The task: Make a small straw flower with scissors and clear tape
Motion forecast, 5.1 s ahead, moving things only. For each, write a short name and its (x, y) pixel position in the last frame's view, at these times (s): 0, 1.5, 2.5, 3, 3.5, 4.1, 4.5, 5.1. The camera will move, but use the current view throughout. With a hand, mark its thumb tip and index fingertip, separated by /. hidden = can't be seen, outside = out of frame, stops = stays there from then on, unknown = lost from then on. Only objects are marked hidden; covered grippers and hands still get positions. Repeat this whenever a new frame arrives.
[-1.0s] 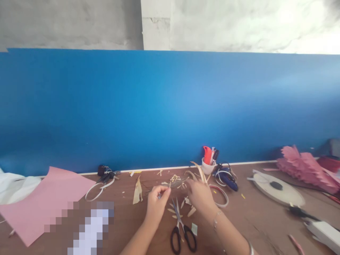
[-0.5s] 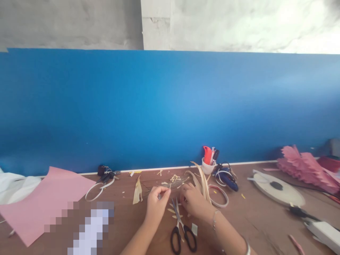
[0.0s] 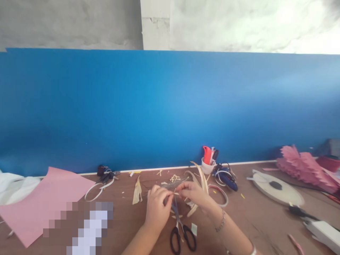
left hand: (170, 195)/(173, 197) (170, 196)/(174, 200) (169, 198)/(172, 202) (170, 197)/(173, 201) (168, 197)/(171, 202) (168, 197)/(170, 203) (166, 195)/(170, 200) (163, 189)/(166, 191)
right hand: (181, 195)/(177, 193) (181, 194)/(178, 195) (179, 196)/(179, 199) (179, 194)/(177, 198) (176, 194)/(177, 199) (177, 192)/(179, 199) (185, 185)/(184, 192) (180, 193)/(175, 193)

